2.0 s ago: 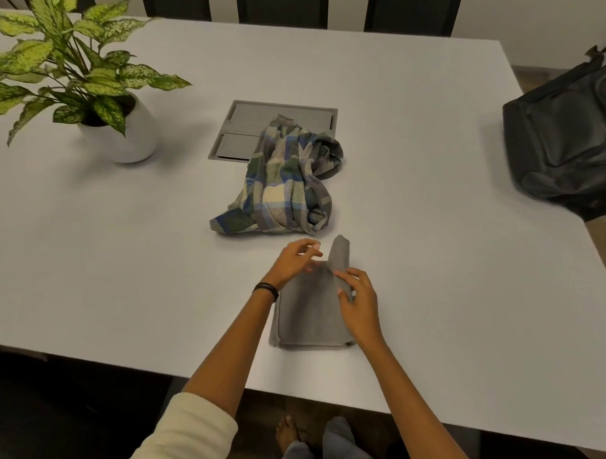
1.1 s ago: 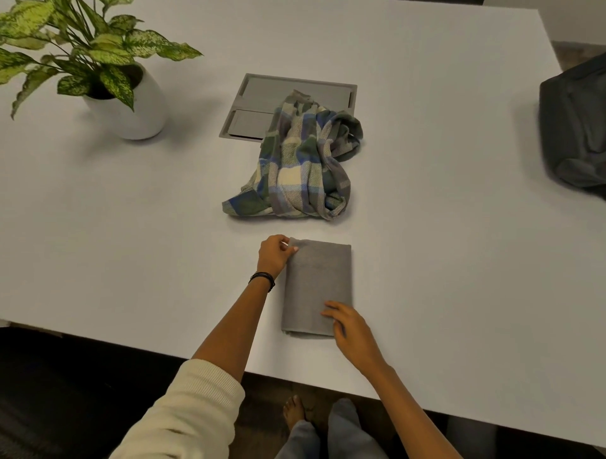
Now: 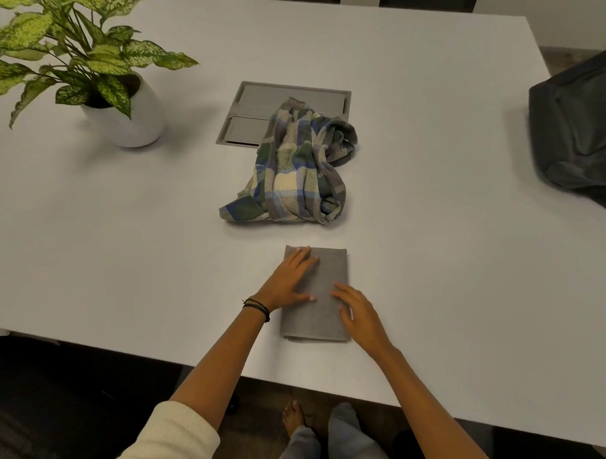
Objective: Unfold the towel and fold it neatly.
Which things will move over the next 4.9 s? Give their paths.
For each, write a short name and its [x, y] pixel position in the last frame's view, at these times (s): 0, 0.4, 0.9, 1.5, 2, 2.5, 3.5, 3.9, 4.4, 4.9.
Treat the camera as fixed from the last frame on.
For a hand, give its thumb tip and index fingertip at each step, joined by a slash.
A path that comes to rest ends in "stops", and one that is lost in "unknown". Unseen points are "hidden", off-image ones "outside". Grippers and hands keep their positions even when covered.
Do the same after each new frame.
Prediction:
gray towel: [316, 293] [316, 295] [317, 296] [316, 293] [317, 295] [322, 270] [335, 304] [335, 287] [335, 282] [335, 281]
left hand: [317, 297]/[314, 254] [297, 328]/[306, 267] [299, 327]/[304, 263] [294, 284]/[281, 260] [303, 287]/[297, 279] [308, 267]/[301, 249] [311, 329]/[317, 309] [306, 302]/[311, 290] [312, 269]/[306, 285] [306, 261]/[302, 283]
right hand: [340, 305]/[332, 289] [328, 319]/[326, 266] [327, 322]/[327, 269] [344, 301]/[357, 279] [339, 292]/[340, 289] [346, 265]/[348, 258] [354, 328]/[354, 306] [360, 306]/[357, 305] [358, 279]/[375, 301] [360, 275]/[371, 295]

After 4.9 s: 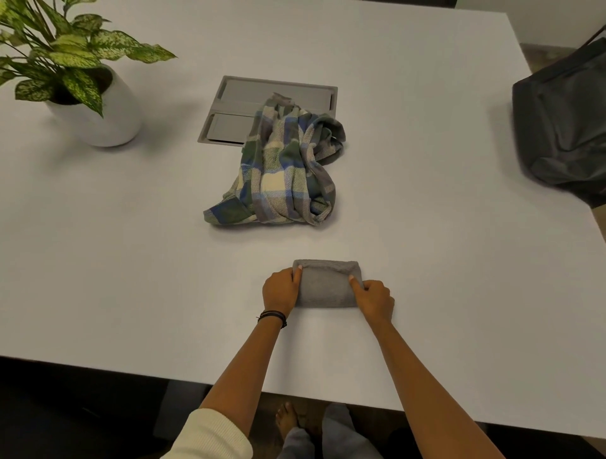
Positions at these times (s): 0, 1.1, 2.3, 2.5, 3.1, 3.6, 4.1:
gray towel: [328, 284] [328, 280] [337, 280] [334, 281] [313, 290] [228, 251] [200, 285]
left hand: [297, 265]/[293, 288] [326, 281]/[320, 263] [330, 280]/[323, 255] [333, 284]/[327, 252] [309, 288]/[304, 269] [225, 267]/[221, 251] [217, 270]/[211, 273]
right hand: [352, 277]/[364, 298] [331, 282]/[332, 260] [353, 265]/[350, 245] [356, 265]/[357, 250] [332, 276]/[341, 261] [251, 268]/[246, 248] [240, 305]/[222, 300]

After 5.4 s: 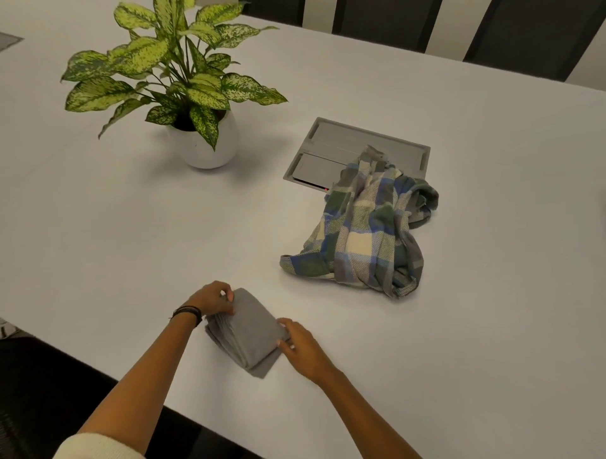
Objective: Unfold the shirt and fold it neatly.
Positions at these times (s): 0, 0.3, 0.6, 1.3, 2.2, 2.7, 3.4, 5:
gray towel: [246, 329] [283, 361] stops
plaid flannel shirt: [367, 225] [367, 225] [369, 229] [379, 234] [431, 210] [449, 211] [493, 194] [448, 267]
left hand: [232, 311]/[229, 303] [255, 278]/[248, 253] [300, 278]/[305, 253] [354, 210]/[354, 203] [481, 123]/[485, 123] [547, 125]/[533, 113] [493, 71]/[513, 103] [586, 171]/outside
right hand: [279, 338]/[277, 320] [312, 275]/[315, 242] [312, 273]/[309, 266] [421, 192]/[418, 184] [474, 180]/[481, 199] [498, 205]/[535, 204] outside outside

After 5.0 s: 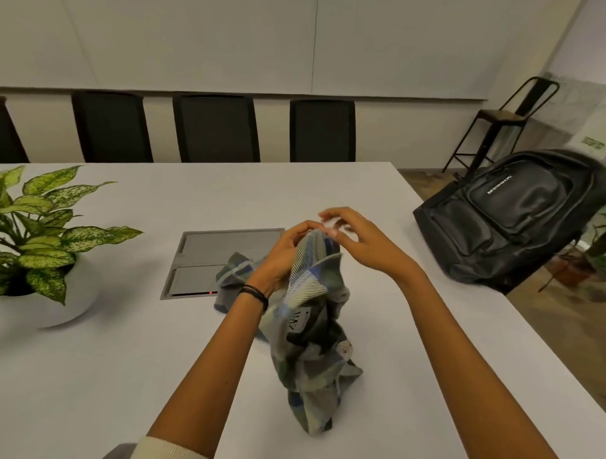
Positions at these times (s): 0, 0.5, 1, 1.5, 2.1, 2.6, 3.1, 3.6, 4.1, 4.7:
plaid flannel shirt: [305, 322] [306, 301] [313, 264] [345, 255] [363, 253] [339, 288] [362, 299] [351, 307] [352, 315] [343, 305]
left hand: [324, 238]/[330, 228] [287, 196]/[287, 179] [288, 292]/[269, 258] [320, 293]/[311, 278] [268, 177]/[276, 168] [263, 231]/[262, 223] [315, 310]/[315, 301] [223, 196]/[232, 194] [267, 203]/[274, 204] [234, 176]/[234, 180]
right hand: [329, 230]/[318, 219] [299, 188]/[298, 194] [328, 121]/[327, 126] [408, 48]/[401, 60] [586, 23]/[563, 42] [444, 87]/[435, 98] [426, 94]/[420, 98] [466, 181]/[461, 179] [489, 184]/[480, 193] [452, 160]/[448, 165]

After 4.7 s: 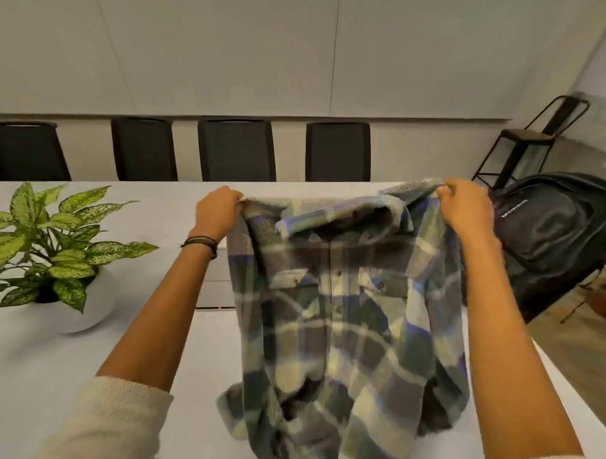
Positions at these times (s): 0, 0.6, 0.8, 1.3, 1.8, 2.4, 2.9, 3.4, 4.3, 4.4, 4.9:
plaid flannel shirt: [341, 326] [353, 189] [351, 217] [346, 337] [342, 408] [348, 421] [345, 420] [352, 408] [371, 409] stops
left hand: [236, 199]/[237, 203] [232, 103]/[243, 100] [235, 167]/[243, 166] [261, 332]/[265, 330] outside outside outside outside outside outside outside
right hand: [444, 187]/[442, 191] [493, 129]/[489, 128] [486, 179]/[480, 176] [501, 319]/[479, 335] [489, 440]/[487, 448] outside outside [272, 418]/[266, 403] [331, 409]/[332, 418] [340, 415]/[342, 424] [348, 430]/[344, 431]

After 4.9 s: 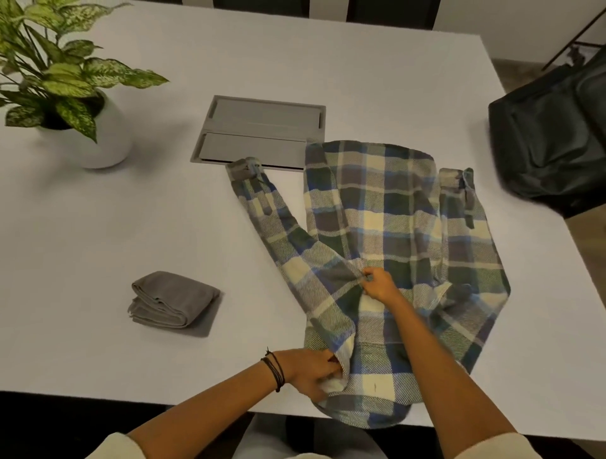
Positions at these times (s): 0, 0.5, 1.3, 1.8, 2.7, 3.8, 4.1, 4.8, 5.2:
plaid flannel shirt: [381, 273] [381, 276] [381, 276] [386, 269] [383, 260] [379, 244] [379, 240] [376, 235] [375, 233]
left hand: [323, 391]/[334, 371] [326, 264]/[327, 270] [290, 149]/[300, 146] [315, 135]/[316, 143] [322, 136]/[326, 132] [343, 182]/[343, 171] [337, 196]/[337, 185] [278, 185]/[276, 168] [247, 182]/[243, 173]
right hand: [363, 281]/[358, 282] [369, 237]/[360, 234] [334, 164]/[333, 164] [332, 155]/[328, 144] [353, 161]/[354, 148] [338, 195]/[344, 184] [327, 224]/[335, 207] [320, 212]/[317, 201] [309, 220]/[304, 214]

